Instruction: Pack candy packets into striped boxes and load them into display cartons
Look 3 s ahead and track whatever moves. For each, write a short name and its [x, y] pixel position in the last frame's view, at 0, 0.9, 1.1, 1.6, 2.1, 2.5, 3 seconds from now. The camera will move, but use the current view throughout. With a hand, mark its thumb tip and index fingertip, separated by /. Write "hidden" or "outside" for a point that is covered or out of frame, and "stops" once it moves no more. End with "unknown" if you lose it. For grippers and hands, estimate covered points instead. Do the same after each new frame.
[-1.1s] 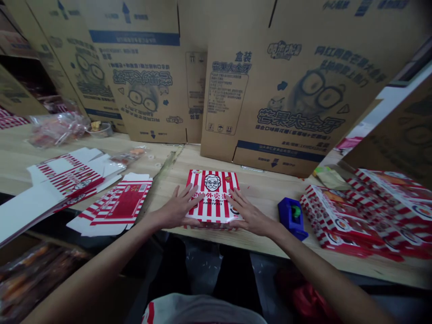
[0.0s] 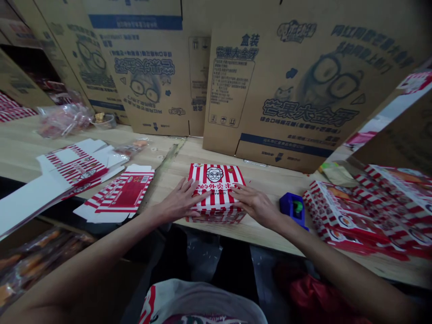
left hand: [198, 214]/[209, 194] [207, 207]/[214, 199] [207, 202]/[213, 195] [207, 201]/[214, 193] [207, 199]/[213, 191] [207, 197]/[210, 191] [212, 200]/[210, 191]
right hand: [234, 205]/[226, 195] [239, 211]/[227, 205] [245, 207]/[242, 198] [298, 217]/[298, 223] [302, 236]/[296, 239] [264, 213]/[265, 218] [213, 195]/[216, 195]

